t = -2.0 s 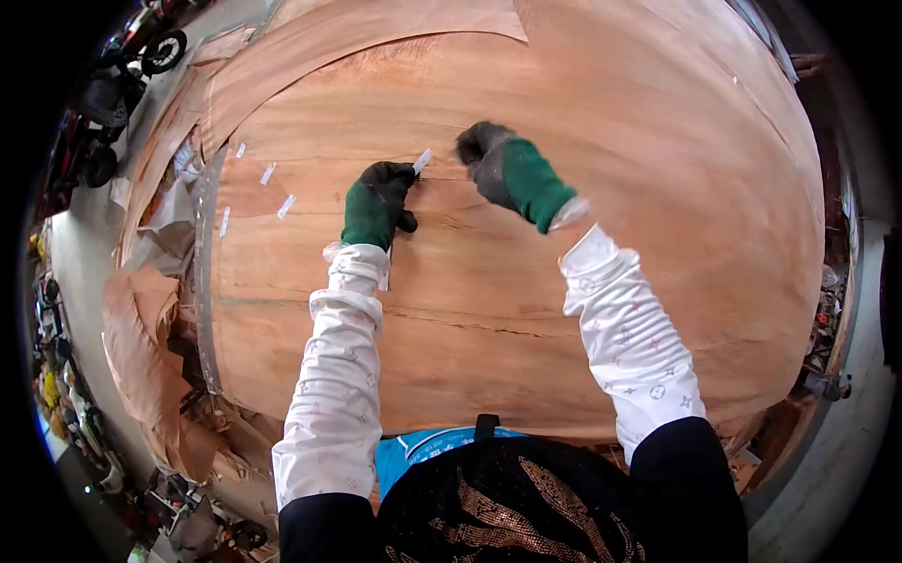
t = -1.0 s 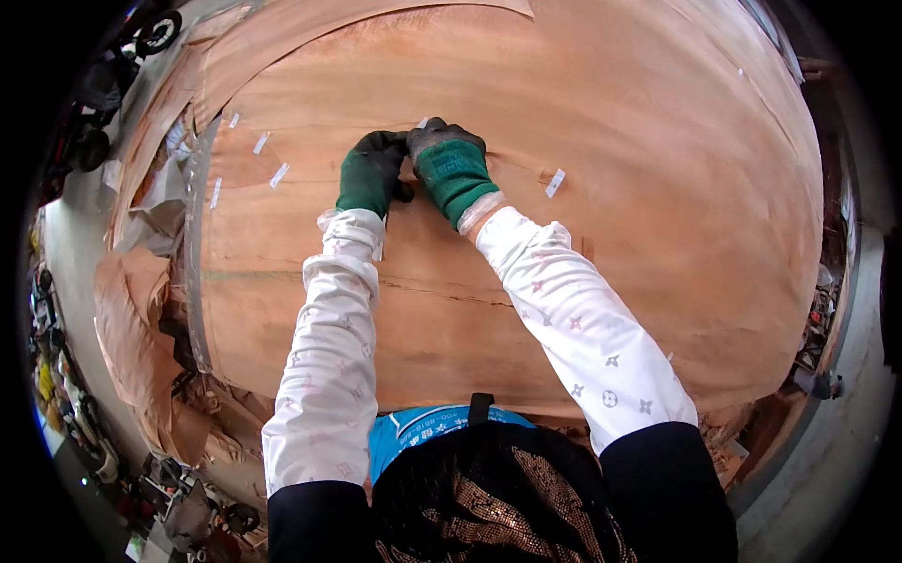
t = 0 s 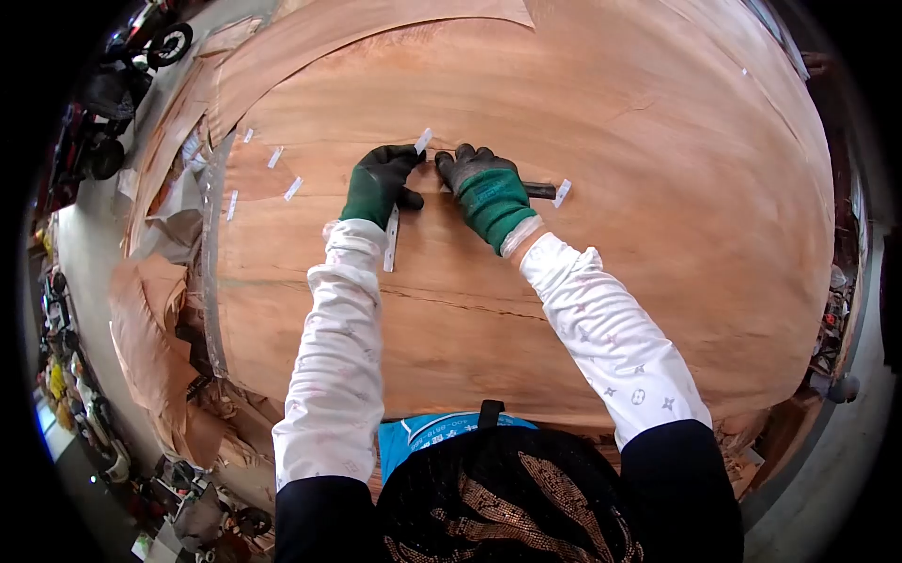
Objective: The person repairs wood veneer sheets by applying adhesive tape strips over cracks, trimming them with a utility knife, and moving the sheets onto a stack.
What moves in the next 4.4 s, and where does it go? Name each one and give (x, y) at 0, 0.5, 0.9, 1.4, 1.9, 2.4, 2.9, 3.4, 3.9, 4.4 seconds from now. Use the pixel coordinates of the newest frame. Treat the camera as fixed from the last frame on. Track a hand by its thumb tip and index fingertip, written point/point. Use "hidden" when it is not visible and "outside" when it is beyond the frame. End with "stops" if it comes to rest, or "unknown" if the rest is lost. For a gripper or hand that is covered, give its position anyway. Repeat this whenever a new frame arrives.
dark utility knife: (530, 190) (529, 189) (518, 186) (511, 186) (552, 245) (590, 306) (619, 360) (615, 360) hidden hidden
white perforated tape strip: (421, 142) (430, 155) (403, 219) (401, 182) (395, 339) (550, 312) (539, 332) (477, 341) hidden hidden
left hand: (415, 153)/(418, 153) (424, 155)/(422, 156) (422, 159)/(418, 153) (389, 184)/(375, 191) (392, 377)/(396, 363) (550, 330)/(547, 327) (534, 345)/(527, 331) (474, 372)/(465, 360) outside (122, 413)/(122, 380)
right hand: (466, 182)/(454, 161) (466, 179)/(453, 160) (446, 180)/(431, 157) (433, 184)/(427, 165) (593, 288)/(583, 268) (592, 352)/(586, 330) (563, 349)/(556, 329) (553, 345)/(545, 328) (544, 357)/(528, 331) (438, 384)/(465, 336)

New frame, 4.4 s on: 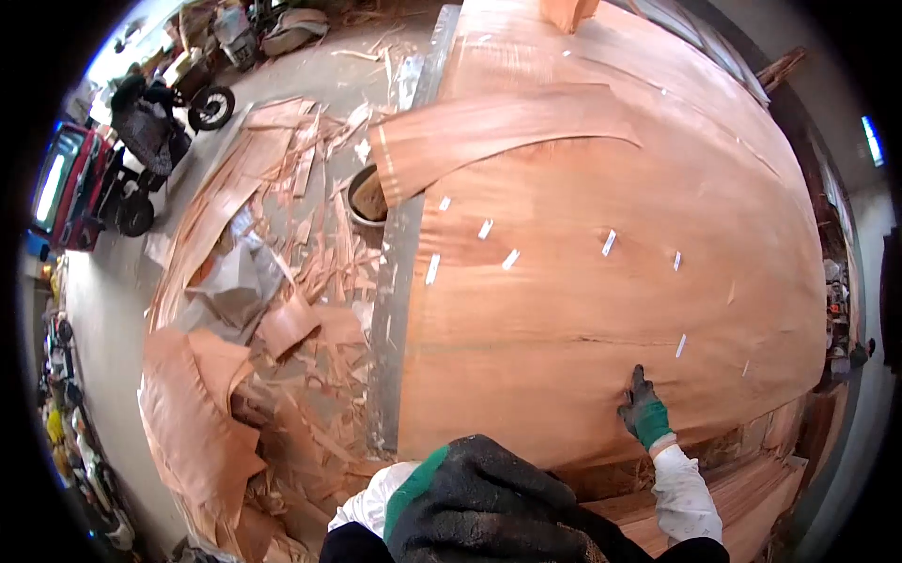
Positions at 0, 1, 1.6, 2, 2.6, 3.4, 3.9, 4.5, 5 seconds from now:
dark utility knife: hidden (624, 391) (628, 391) (601, 345) (643, 368) (611, 395) (613, 393) (610, 396) (645, 411)
wide veneer offcut: (496, 122) (496, 122) (525, 121) (518, 243) (568, 268) (558, 295) (568, 292) (575, 284) (556, 288)
left hand: (474, 475)/(480, 425) (380, 193)/(373, 204) (426, 161)/(418, 159) (385, 339)/(379, 330) (388, 327)/(387, 308) (486, 359)/(467, 331) (485, 361)/(470, 331) (473, 350)/(469, 324) (481, 360)/(475, 330)
right hand: (623, 410)/(642, 365) (622, 405)/(639, 368) (625, 409)/(642, 371) (621, 286)/(611, 286) (670, 313)/(666, 315) (631, 346)/(631, 347) (636, 344)/(635, 348) (628, 350)/(632, 359) (629, 374)/(626, 349)

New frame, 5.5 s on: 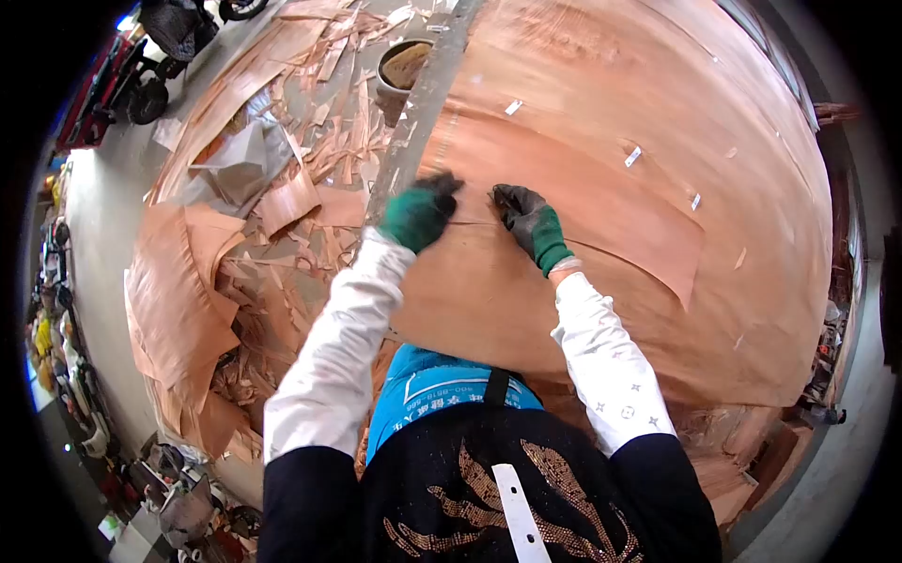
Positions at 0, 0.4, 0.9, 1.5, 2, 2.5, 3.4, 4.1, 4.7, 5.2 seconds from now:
dark utility knife: (505, 218) (441, 211) (497, 218) (557, 229) (627, 250) (664, 272) hidden hidden (668, 250) hidden
left hand: (450, 204)/(459, 185) (424, 203)/(443, 170) (421, 199)/(444, 170) (435, 204)/(442, 166) (452, 208)/(438, 161) (440, 202)/(439, 161) (456, 204)/(439, 158) (449, 201)/(440, 188) (451, 204)/(455, 176) (447, 202)/(446, 169)
right hand: (502, 202)/(500, 191) (455, 216)/(438, 204) (434, 222)/(420, 218) (511, 232)/(497, 226) (586, 248)/(579, 248) (633, 268)/(626, 263) (671, 242)/(671, 226) (472, 187)/(463, 184) (631, 240)/(627, 237) (710, 297)/(711, 286)

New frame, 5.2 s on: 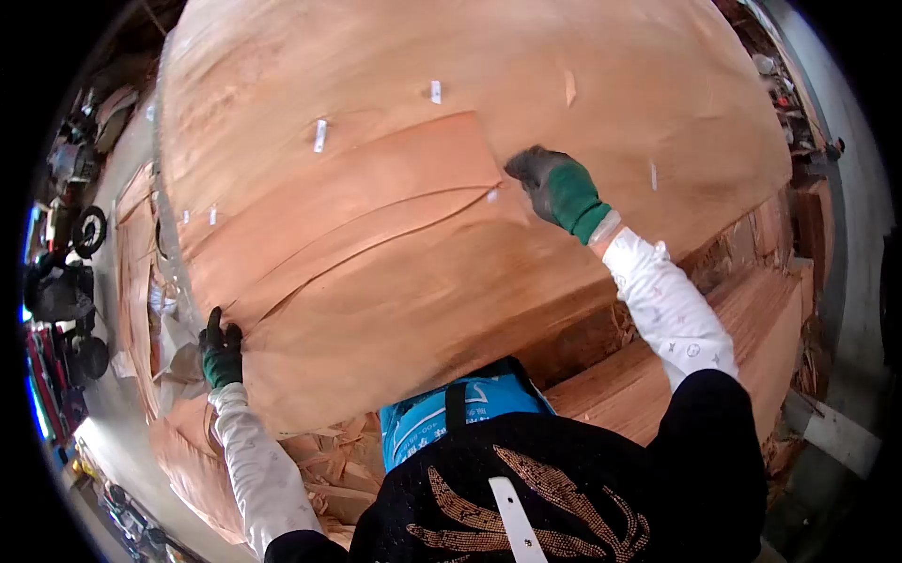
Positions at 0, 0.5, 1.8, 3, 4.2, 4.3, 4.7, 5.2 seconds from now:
dark utility knife: hidden hidden (518, 221) (470, 212) (325, 322) (307, 333) (301, 368) (281, 325)
white perforated tape strip: (517, 521) (517, 521) (477, 194) hidden (244, 424) (226, 422) (236, 349) hidden
wide veneer offcut: (338, 183) (362, 114) (373, 107) stops
left hand: (232, 328)/(211, 309) (233, 333)/(225, 327) (492, 198)/(483, 200) (339, 236)/(333, 233) (221, 441)/(211, 434) (206, 439)/(199, 430) (194, 370)/(203, 345) (195, 378)/(198, 370)
right hand: (524, 178)/(513, 166) (431, 224)/(406, 219) (519, 216)/(512, 185) (398, 224)/(389, 210) (270, 348)/(251, 330) (256, 352)/(241, 333) (268, 386)/(253, 373) (262, 357)/(245, 347)

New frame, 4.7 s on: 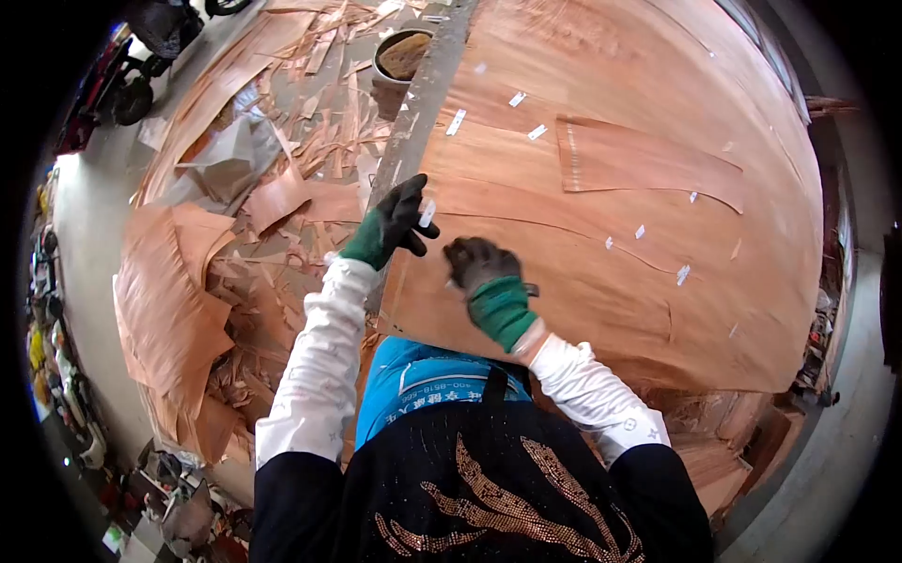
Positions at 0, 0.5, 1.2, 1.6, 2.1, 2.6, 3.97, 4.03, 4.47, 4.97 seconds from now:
dark utility knife: (530, 290) (514, 238) hidden hidden (444, 99) hidden outside (649, 9) hidden hidden
long white tape strip: hidden hidden (300, 67) (246, 103) (357, 59) (375, 73) (446, 16) (491, 11) (756, 167) (653, 281)
left hand: (417, 195)/(423, 181) (327, 197)/(327, 192) (319, 82)/(324, 79) (175, 97)/(186, 92) (322, 68)/(323, 50) (350, 83)/(362, 78) (404, 77)/(394, 51) (404, 79)/(395, 53) (517, 71)/(542, 28) (553, 340)/(569, 301)
right hand: (459, 277)/(452, 253) (447, 244)/(435, 220) (398, 107)/(398, 90) (344, 116)/(343, 116) (395, 71)/(401, 81) (400, 60)/(392, 60) outside outside (639, 176)/(647, 178) (570, 325)/(575, 313)

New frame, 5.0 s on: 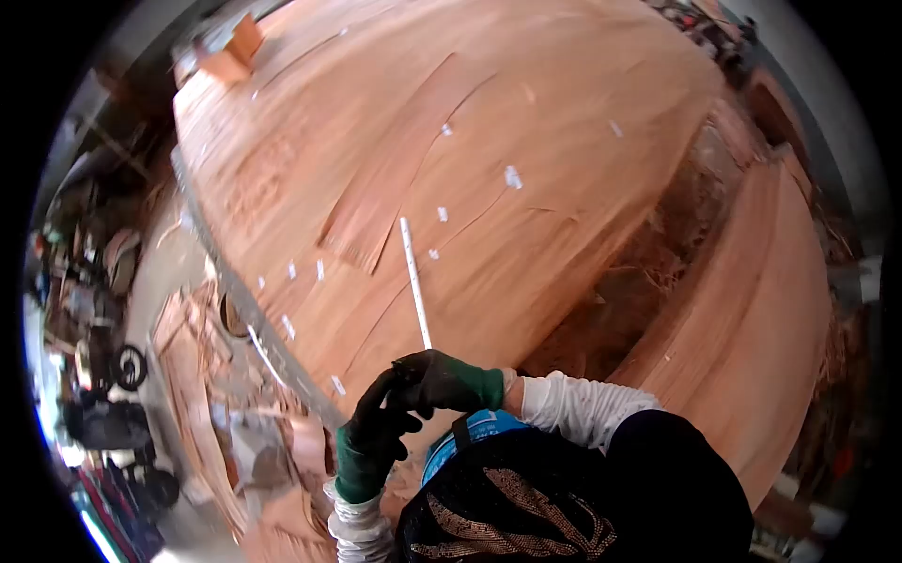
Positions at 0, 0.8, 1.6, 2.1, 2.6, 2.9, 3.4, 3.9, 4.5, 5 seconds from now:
dark utility knife: hidden (423, 275) (421, 260) (361, 326) (353, 334) (365, 331) hidden hidden hidden hidden
long white tape strip: (416, 286) (403, 340) (388, 396) (392, 398) (327, 409) (327, 433) (327, 474) (365, 452) hidden hidden
left hand: (390, 416)/(382, 380) (383, 289)/(384, 283) (321, 379)/(320, 375) (321, 385)/(316, 382) (281, 394)/(283, 400) (250, 398)/(253, 401) (310, 479)/(314, 474) (358, 459)/(354, 467) (357, 443)/(357, 452) (339, 439)/(328, 447)
right hand: (392, 394)/(389, 383) (428, 267)/(406, 259) (370, 298)/(354, 293) (329, 376)/(325, 363) (335, 370)/(332, 363) (335, 369)/(333, 363) (392, 430)/(369, 414) (512, 545)/(509, 530) outside/(603, 560) (604, 562)/(613, 562)

